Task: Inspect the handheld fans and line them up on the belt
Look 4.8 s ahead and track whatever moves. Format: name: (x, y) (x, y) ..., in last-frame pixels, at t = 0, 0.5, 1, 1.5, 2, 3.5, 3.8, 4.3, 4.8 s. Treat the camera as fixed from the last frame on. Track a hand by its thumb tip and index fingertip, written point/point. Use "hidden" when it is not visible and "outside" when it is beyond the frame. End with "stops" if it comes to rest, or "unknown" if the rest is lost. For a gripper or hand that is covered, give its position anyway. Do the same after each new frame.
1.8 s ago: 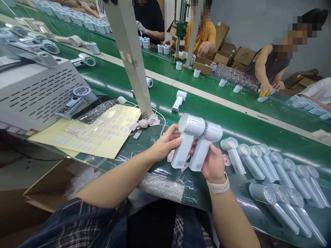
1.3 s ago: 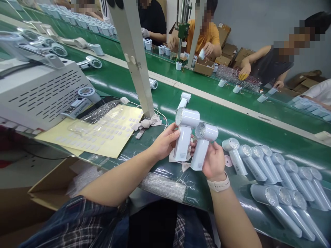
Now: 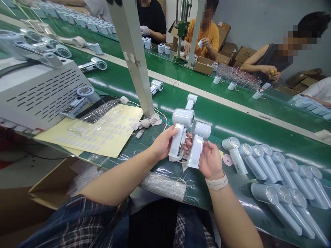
light blue handheld fan: (179, 132) (177, 129) (180, 130) (171, 128) stops
light blue handheld fan: (198, 143) (197, 142) (200, 140) (193, 142) (187, 147) hidden hidden (171, 154) (173, 155)
clear bubble wrap bag: hidden hidden hidden hidden hidden hidden hidden (145, 141) (139, 139)
left hand: (182, 128)/(186, 132) (180, 127)/(186, 134) (177, 131)/(176, 120) (132, 135)/(129, 136) (176, 153)/(173, 155) unknown
right hand: (205, 138)/(194, 138) (195, 150)/(193, 136) (203, 142)/(197, 136) (193, 151)/(192, 135) (188, 160)/(185, 138) unknown

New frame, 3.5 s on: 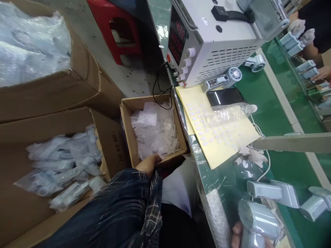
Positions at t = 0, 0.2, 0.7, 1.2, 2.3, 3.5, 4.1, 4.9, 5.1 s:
light blue handheld fan: (272, 192) (272, 192) (272, 192) (272, 192) (272, 192) (272, 192) (297, 217) outside outside
light blue handheld fan: hidden hidden outside outside (274, 245) hidden hidden hidden hidden
clear bubble wrap bag: hidden hidden (252, 194) (232, 168) (294, 214) hidden hidden hidden hidden

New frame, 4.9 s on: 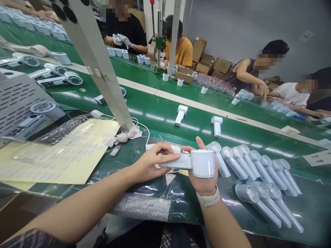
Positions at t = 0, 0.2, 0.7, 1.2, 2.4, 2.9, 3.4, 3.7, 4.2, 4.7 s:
light blue handheld fan: (191, 163) (187, 159) (181, 151) (183, 155) hidden outside hidden hidden hidden hidden
light blue handheld fan: (217, 125) (217, 125) (217, 125) (217, 125) (217, 125) (217, 125) (217, 125) (205, 122) (188, 117) (160, 143)
light blue handheld fan: (180, 115) (180, 115) (180, 115) (180, 115) (180, 115) (180, 115) (180, 115) (180, 115) (171, 119) (40, 164)
left hand: (169, 164)/(181, 158) (171, 164)/(175, 154) (172, 171)/(168, 150) (175, 180)/(175, 158) (174, 159)/(175, 149) (167, 150)/(167, 145) (168, 149)/(168, 147) (168, 149)/(169, 147) (172, 148)/(174, 145) (146, 126)/(168, 136)
right hand: (213, 153)/(195, 138) (208, 147)/(190, 139) (200, 145)/(187, 146) (203, 146)/(185, 147) unknown

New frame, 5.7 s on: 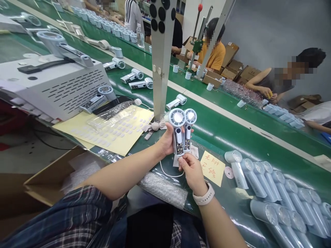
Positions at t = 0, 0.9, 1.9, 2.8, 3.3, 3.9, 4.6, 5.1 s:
light blue handheld fan: (189, 127) (190, 127) (189, 130) (209, 146) (205, 147) stops
light blue handheld fan: (177, 130) (176, 130) (180, 129) (192, 136) stops
white charging cable: (168, 174) (169, 176) (180, 170) (182, 167) stops
left hand: (168, 121)/(182, 133) (166, 124)/(181, 134) (181, 128)/(189, 129) (195, 150)/(191, 140) (194, 150)/(192, 140) (192, 146)/(190, 137) stops
right hand: (177, 157)/(179, 163) (182, 155)/(178, 162) (200, 152)/(196, 152) (204, 154)/(202, 149) (201, 155)/(200, 150) (201, 154)/(201, 150) (204, 152)/(201, 149) (203, 151)/(202, 149)

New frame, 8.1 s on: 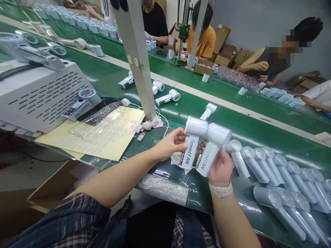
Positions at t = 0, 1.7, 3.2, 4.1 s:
light blue handheld fan: (213, 147) hidden outside outside
light blue handheld fan: (192, 141) (177, 141) outside outside
light blue handheld fan: (208, 112) (208, 112) (208, 112) (185, 98)
light blue handheld fan: (168, 97) (168, 97) (168, 97) (183, 93)
left hand: (189, 146)/(187, 137) (176, 147)/(175, 124) (193, 146)/(194, 138) (184, 143)/(191, 131)

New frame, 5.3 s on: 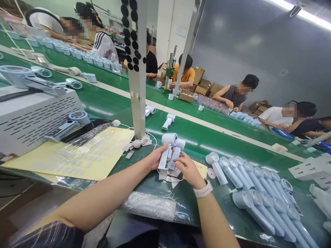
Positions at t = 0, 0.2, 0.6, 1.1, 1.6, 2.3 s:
light blue handheld fan: (167, 149) (168, 149) (162, 144) (156, 141) stops
light blue handheld fan: (177, 152) (179, 152) (170, 139) (158, 133) stops
white charging cable: (170, 180) (172, 182) (159, 192) (154, 191) (153, 192) (157, 190)
left hand: (169, 142)/(174, 151) (169, 143)/(174, 150) (157, 136)/(169, 143) (146, 136)/(163, 143) (147, 137)/(163, 145) (145, 141)/(163, 148)
right hand: (176, 162)/(174, 161) (186, 161)/(186, 162) (168, 171)/(167, 170) (166, 163)/(166, 171) (166, 162)/(164, 171) (172, 159)/(170, 170)

